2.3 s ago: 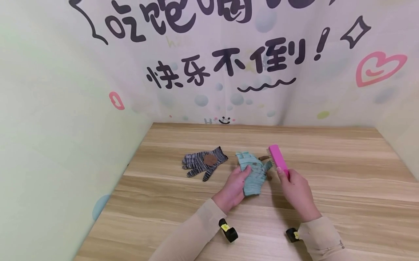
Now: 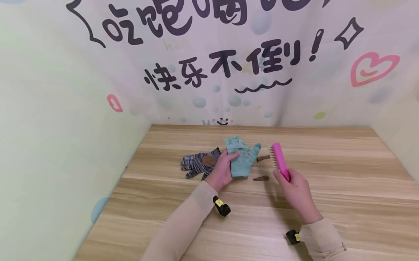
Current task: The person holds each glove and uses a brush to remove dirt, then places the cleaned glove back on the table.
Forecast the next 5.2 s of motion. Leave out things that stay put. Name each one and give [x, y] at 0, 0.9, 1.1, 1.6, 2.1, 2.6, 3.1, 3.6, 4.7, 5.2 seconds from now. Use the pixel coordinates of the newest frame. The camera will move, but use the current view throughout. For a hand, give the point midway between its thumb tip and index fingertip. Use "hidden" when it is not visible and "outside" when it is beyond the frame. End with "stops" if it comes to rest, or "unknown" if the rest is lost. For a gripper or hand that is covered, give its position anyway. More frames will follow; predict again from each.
left hand: [238, 148] [237, 144] [236, 144] [227, 142] [232, 140] [227, 141] [230, 149] [230, 155] [205, 152] [204, 155]

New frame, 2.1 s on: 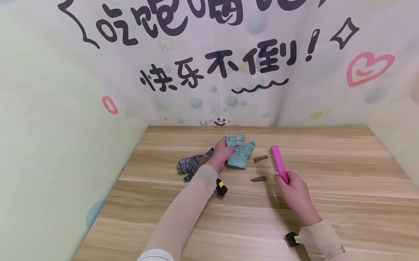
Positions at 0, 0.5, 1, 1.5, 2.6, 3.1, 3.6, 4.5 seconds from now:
gray striped knit glove: [194, 165] [194, 165] [194, 165] [194, 165] [204, 165] [204, 165] [203, 165] [205, 170]
pink brush: [278, 162] [277, 162] [276, 162] [275, 163] [274, 165] [273, 166] stops
left hand: [229, 141] [225, 141] [227, 150] [227, 156] [202, 153] [201, 156] [202, 156] [205, 159]

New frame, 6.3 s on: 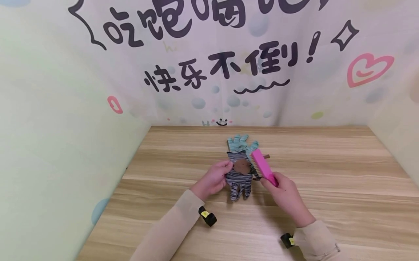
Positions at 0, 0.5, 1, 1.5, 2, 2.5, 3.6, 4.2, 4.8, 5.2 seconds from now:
gray striped knit glove: [240, 174] [245, 177] [250, 180] [250, 180] [250, 180] [250, 179] [251, 182] [249, 180] [247, 175] [245, 173]
pink brush: [263, 166] [256, 166] [252, 165] [254, 165] [256, 166] [258, 166] [254, 165] [256, 166] [259, 166] [261, 165]
round brown dirt patch: [242, 167] hidden hidden hidden hidden hidden hidden hidden [251, 169] [248, 167]
left hand: [235, 163] [239, 163] [245, 166] [243, 165] [243, 165] [242, 165] [248, 166] [245, 164] [239, 161] [239, 160]
right hand: [264, 181] [257, 179] [254, 176] [257, 178] [260, 178] [262, 178] [257, 177] [259, 178] [262, 178] [263, 176]

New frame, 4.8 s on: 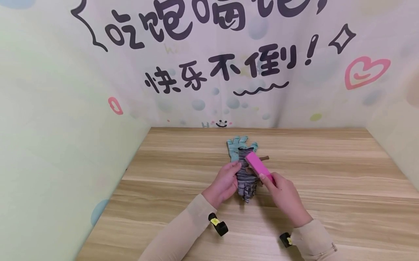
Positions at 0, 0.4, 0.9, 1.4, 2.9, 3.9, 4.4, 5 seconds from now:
gray striped knit glove: [247, 175] [245, 174] [248, 178] [251, 183] [246, 182] [243, 180] [244, 178] [243, 176]
pink brush: [259, 167] [260, 166] [253, 163] [259, 170] [252, 167] [246, 165] [248, 165] [252, 166]
right hand: [262, 178] [263, 177] [256, 175] [263, 182] [254, 177] [249, 176] [251, 176] [257, 178]

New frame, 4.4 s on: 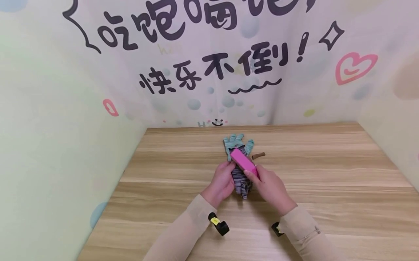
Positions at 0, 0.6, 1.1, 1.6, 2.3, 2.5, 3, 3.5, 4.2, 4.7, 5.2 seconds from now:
pink brush: [244, 162] [248, 163] [250, 160] [241, 160] [247, 163] [248, 162] [251, 162] [253, 161] [244, 160] [248, 160] [252, 161]
right hand: [247, 173] [253, 175] [253, 170] [244, 167] [252, 175] [253, 174] [255, 174] [257, 172] [248, 170] [253, 172] [256, 173]

